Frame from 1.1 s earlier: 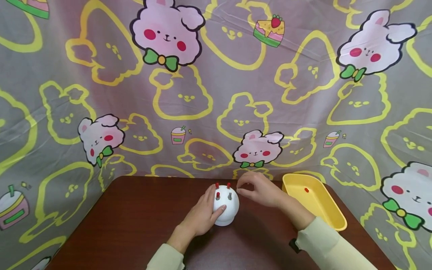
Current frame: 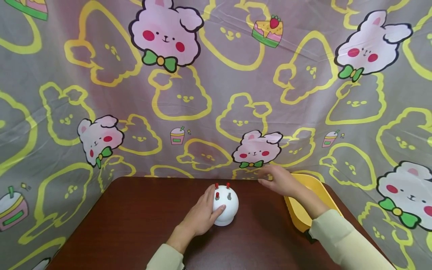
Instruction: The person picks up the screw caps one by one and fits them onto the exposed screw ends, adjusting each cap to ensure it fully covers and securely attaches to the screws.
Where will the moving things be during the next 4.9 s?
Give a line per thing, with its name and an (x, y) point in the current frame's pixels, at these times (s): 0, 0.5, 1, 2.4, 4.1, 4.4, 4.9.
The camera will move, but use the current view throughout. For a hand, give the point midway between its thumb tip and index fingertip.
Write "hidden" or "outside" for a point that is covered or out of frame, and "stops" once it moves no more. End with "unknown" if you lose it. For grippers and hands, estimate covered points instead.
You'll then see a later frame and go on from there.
right hand: (258, 181) (269, 176) (280, 174) (298, 178) (309, 190) (308, 190) (304, 188)

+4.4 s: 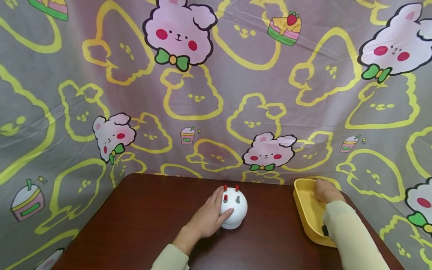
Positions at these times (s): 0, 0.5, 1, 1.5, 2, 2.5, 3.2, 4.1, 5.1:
small red screw cap: hidden hidden hidden hidden hidden (311, 184) (309, 182) hidden (284, 178)
right hand: (322, 197) (318, 195) (317, 197) (313, 193) (311, 191) (311, 188) (308, 185) (296, 179) (283, 181)

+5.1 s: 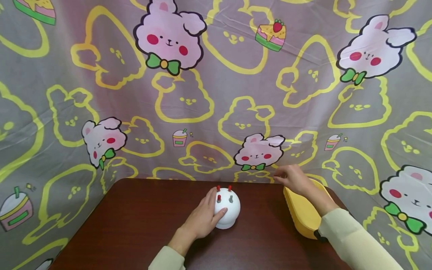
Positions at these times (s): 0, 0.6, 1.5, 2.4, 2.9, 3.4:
small red screw cap: (274, 176) (268, 178) (252, 182) (235, 189) (231, 192) hidden
right hand: (274, 179) (268, 182) (250, 185) (235, 192) (231, 194) unknown

